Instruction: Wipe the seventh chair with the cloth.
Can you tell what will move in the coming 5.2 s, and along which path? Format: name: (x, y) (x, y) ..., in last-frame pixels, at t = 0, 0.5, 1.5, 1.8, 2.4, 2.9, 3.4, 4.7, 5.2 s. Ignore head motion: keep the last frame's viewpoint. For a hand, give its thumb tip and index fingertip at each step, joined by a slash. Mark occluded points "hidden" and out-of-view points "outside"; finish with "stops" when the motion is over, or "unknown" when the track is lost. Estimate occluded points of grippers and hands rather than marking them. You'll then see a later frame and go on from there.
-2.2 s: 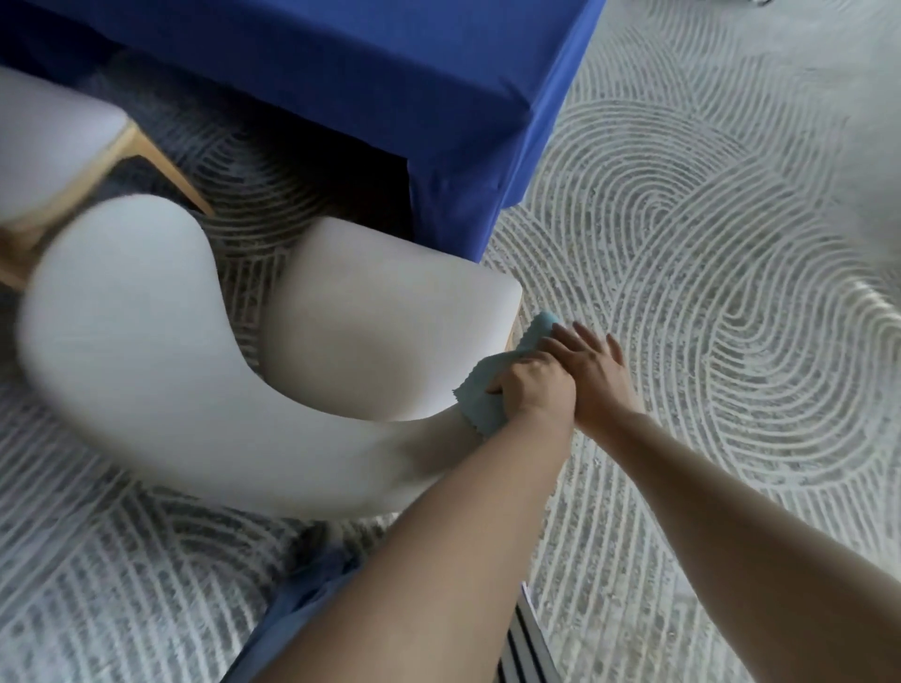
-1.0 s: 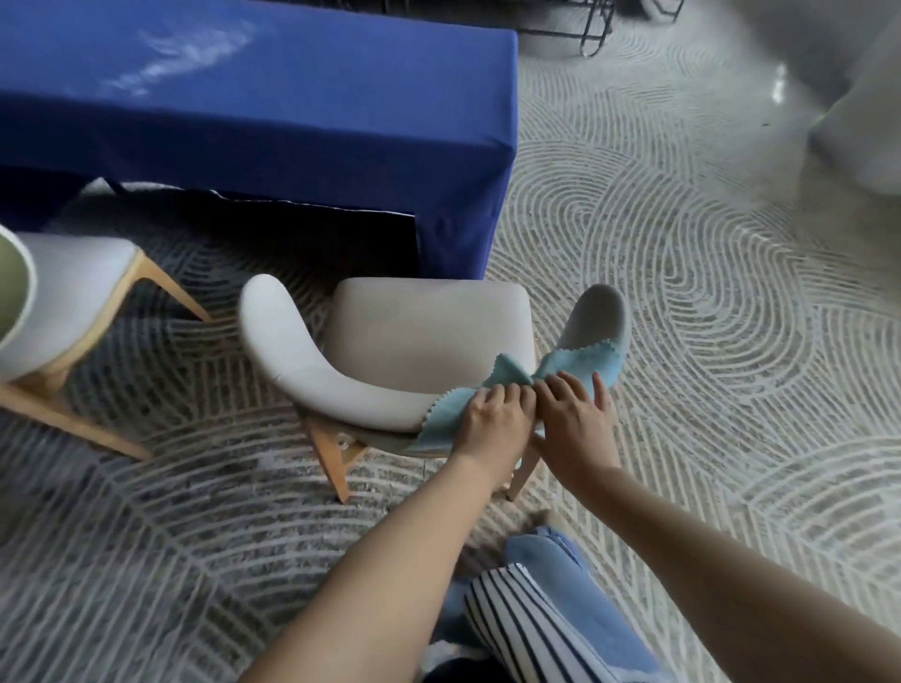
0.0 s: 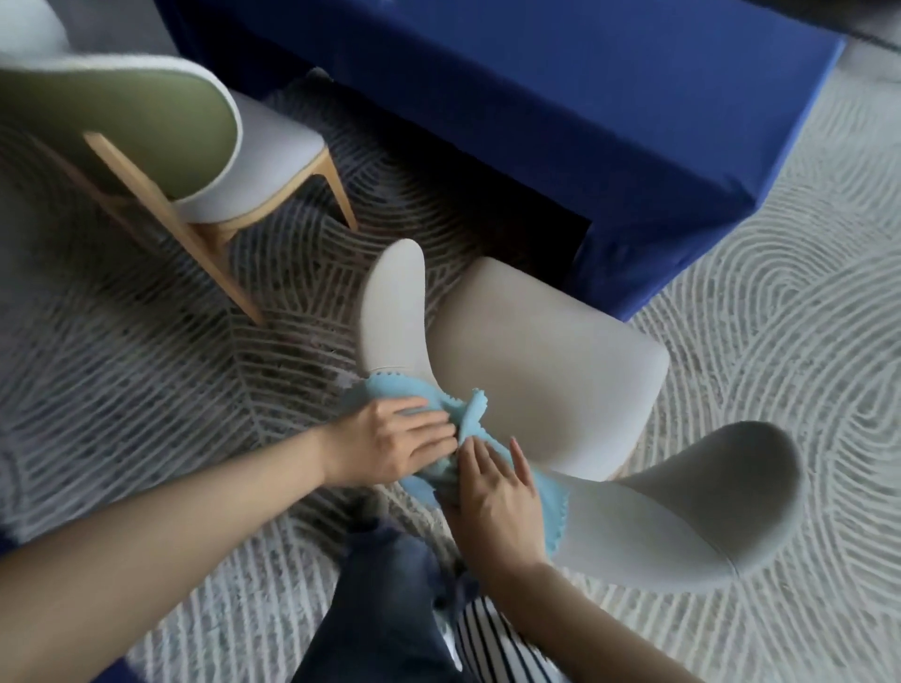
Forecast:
light blue cleaning cloth: (462, 437) (412, 391) (387, 285) (387, 271) (388, 256) (391, 302) (413, 373) (617, 531) (723, 518)
left hand: (440, 442)/(457, 442) (393, 374)/(414, 380) (383, 256)/(394, 268) (380, 236)/(399, 249) (384, 234)/(399, 241) (377, 288)/(380, 298) (372, 394)/(387, 396) (591, 581)/(600, 580) (747, 549)/(748, 532)
right hand: (442, 498)/(464, 456) (388, 441)/(418, 404) (350, 327)/(370, 303) (374, 278)/(392, 274) (388, 273)/(411, 260) (370, 326)/(394, 311) (403, 446)/(413, 409) (627, 575)/(630, 536) (753, 547)/(744, 515)

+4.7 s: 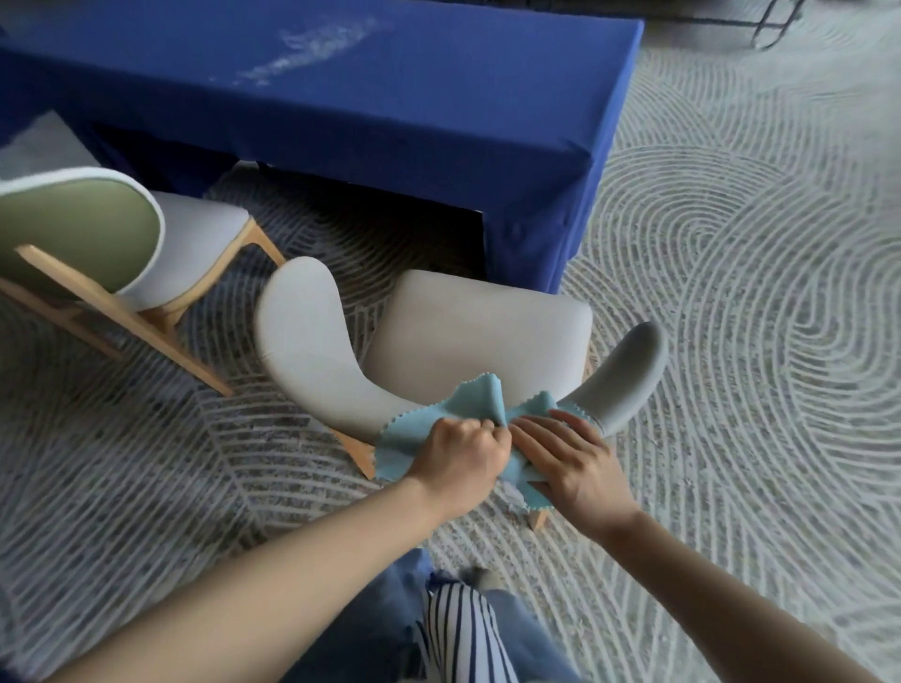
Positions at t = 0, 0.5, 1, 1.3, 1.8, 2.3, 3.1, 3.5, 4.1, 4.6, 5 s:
light blue cleaning cloth: (493, 423) (591, 393) (629, 353) (627, 346) (616, 345) (619, 359) (568, 401) (505, 415) (387, 403) (301, 363) (279, 315)
left hand: (474, 466)/(485, 466) (608, 408)/(612, 398) (649, 367)/(653, 352) (648, 343)/(654, 334) (647, 337)/(647, 330) (633, 368)/(628, 345) (553, 429)/(565, 407) (466, 466)/(480, 459) (348, 422)/(367, 433) (261, 351)/(298, 362) (251, 296)/(277, 307)
right hand: (512, 458)/(510, 426) (624, 411)/(610, 387) (664, 385)/(639, 354) (650, 342)/(624, 326) (663, 330)/(639, 317) (639, 360)/(622, 332) (572, 437)/(572, 426) (508, 443)/(510, 452) (390, 464)/(382, 449) (296, 417)/(296, 396) (259, 387)/(265, 355)

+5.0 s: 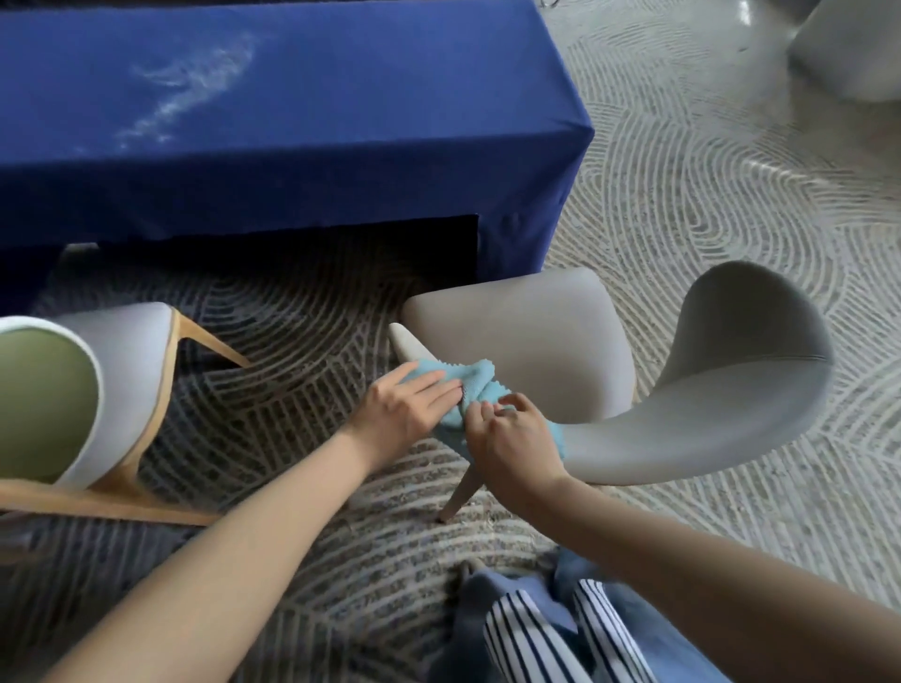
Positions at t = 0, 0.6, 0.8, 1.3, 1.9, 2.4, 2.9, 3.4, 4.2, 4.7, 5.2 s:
light blue cleaning cloth: (472, 397) (438, 363) (423, 351) (421, 337) (432, 349) (470, 391) (580, 453) (681, 445) (782, 358) (755, 315) (739, 293)
left hand: (439, 391)/(458, 390) (395, 350)/(417, 357) (384, 334)/(402, 349) (392, 321)/(409, 315) (416, 338)/(418, 325) (442, 401)/(447, 401) (565, 472)/(552, 479) (666, 451)/(649, 435) (803, 372)/(782, 367) (802, 318)/(781, 308) (784, 287)/(767, 279)
right hand: (484, 487)/(487, 447) (444, 421)/(435, 411) (425, 410)/(421, 400) (402, 351)/(392, 348) (412, 381)/(421, 324) (465, 430)/(460, 377) (615, 476)/(569, 435) (718, 451)/(675, 433) (813, 366)/(779, 342) (777, 320)/(754, 300) (759, 291)/(735, 276)

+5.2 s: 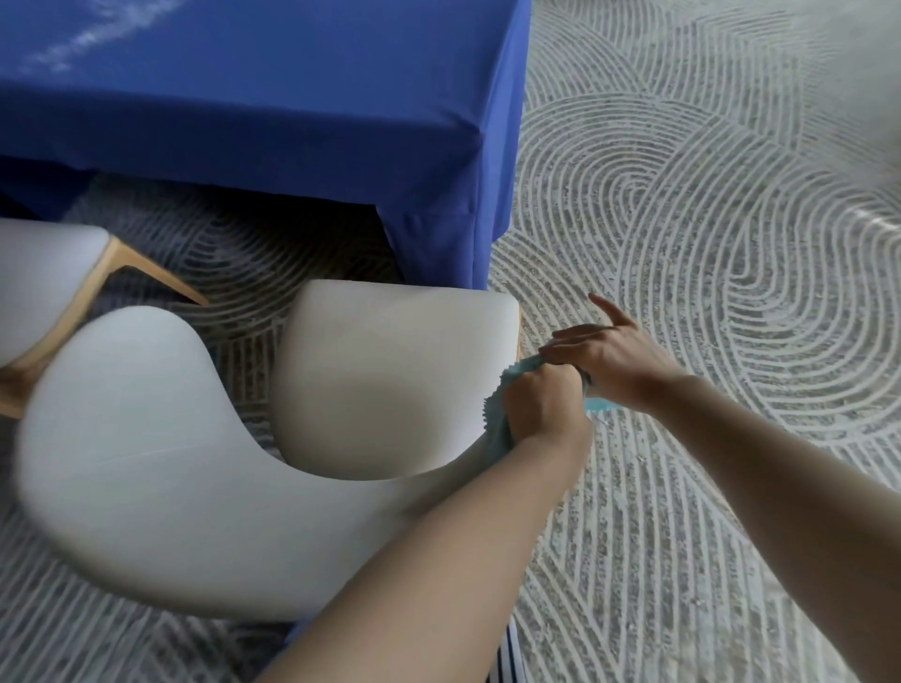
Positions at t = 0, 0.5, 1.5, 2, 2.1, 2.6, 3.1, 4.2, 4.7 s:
light blue cleaning cloth: (528, 387) (522, 383) (454, 492) (264, 556) (224, 553) (110, 510) (89, 457) (122, 313) (40, 251)
left hand: (567, 399)/(560, 380) (547, 392)/(536, 366) (446, 537)/(462, 492) unknown
right hand: (577, 391)/(543, 363) (558, 376)/(533, 343) (444, 533)/(442, 473) (253, 585)/(266, 542) (217, 578)/(231, 544) (79, 550)/(90, 513) (43, 492)/(72, 421) (109, 320)/(112, 316) (37, 242)/(43, 221)

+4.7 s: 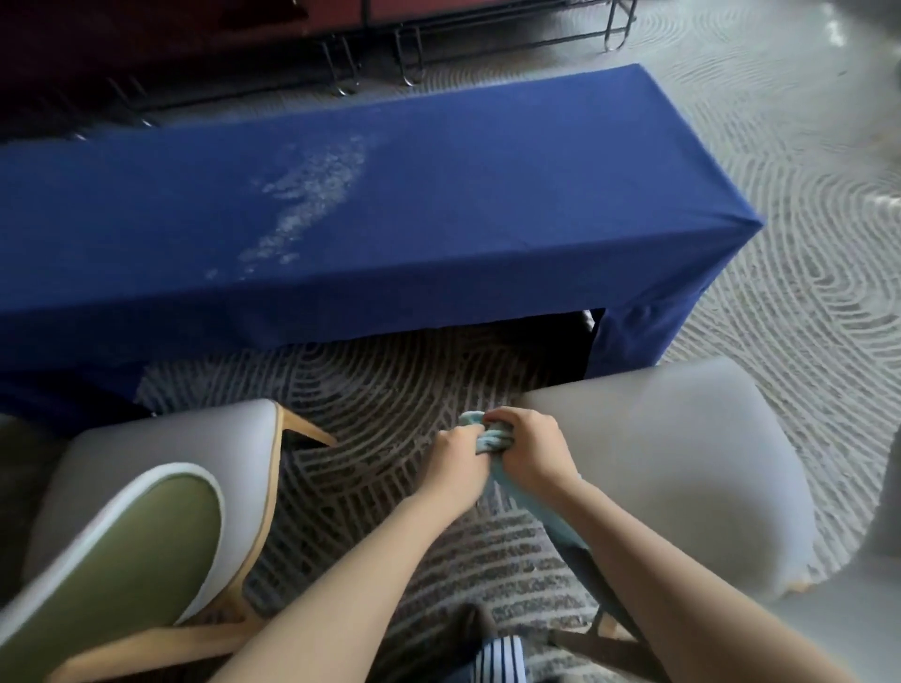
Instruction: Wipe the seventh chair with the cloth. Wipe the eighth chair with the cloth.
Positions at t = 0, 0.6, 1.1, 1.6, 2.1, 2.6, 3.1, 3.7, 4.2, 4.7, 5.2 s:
light blue cleaning cloth: (500, 458) (339, 669) outside outside outside outside outside outside outside outside outside
left hand: (480, 442)/(496, 450) (266, 660)/(292, 594) outside unknown
right hand: (504, 449)/(478, 424) (313, 664)/(227, 600) outside unknown

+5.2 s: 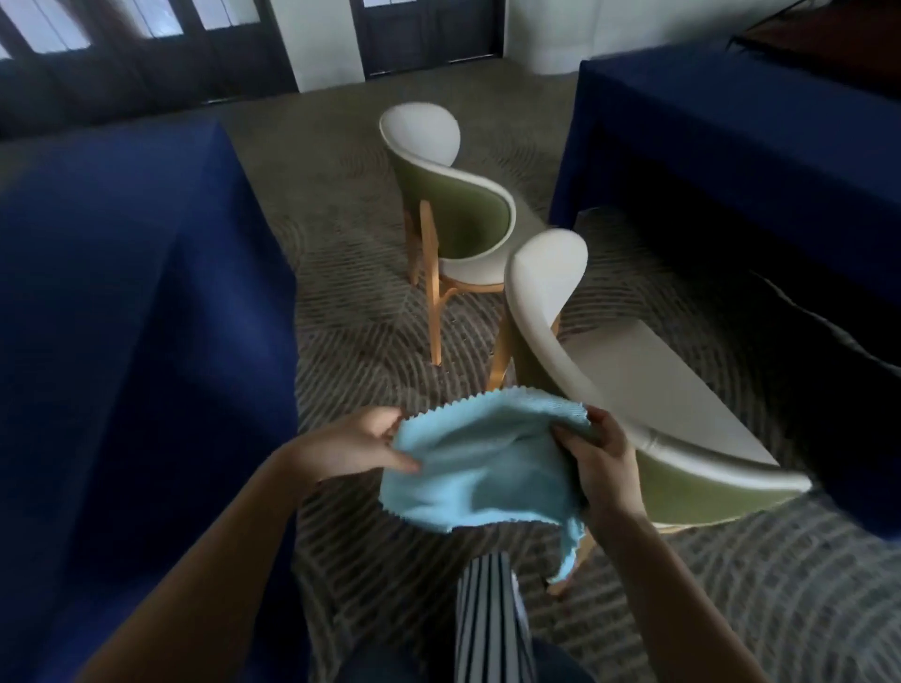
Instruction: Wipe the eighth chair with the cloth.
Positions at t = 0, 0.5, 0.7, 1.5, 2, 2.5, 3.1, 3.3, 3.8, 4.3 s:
light blue cleaning cloth: (490, 462) (518, 285) (527, 264) (540, 267) (559, 251) (560, 263) (548, 260) (537, 271) (532, 307) (545, 331)
left hand: (426, 470)/(431, 442) (512, 235)/(514, 229) (540, 216)/(547, 213) (515, 255)/(548, 265) (559, 240)/(579, 253) (556, 251)/(579, 272) (519, 261)/(536, 261) (515, 275)/(526, 273) (519, 301)/(522, 317) (529, 325)/(537, 342)
right hand: (547, 426)/(563, 409) (578, 300)/(596, 270) (571, 286)/(586, 266) (501, 271)/(555, 252) (538, 252)/(582, 244) (555, 245)/(596, 262) (525, 266)/(537, 268) (508, 290)/(522, 281) (527, 317)/(533, 317) (542, 343)/(553, 337)

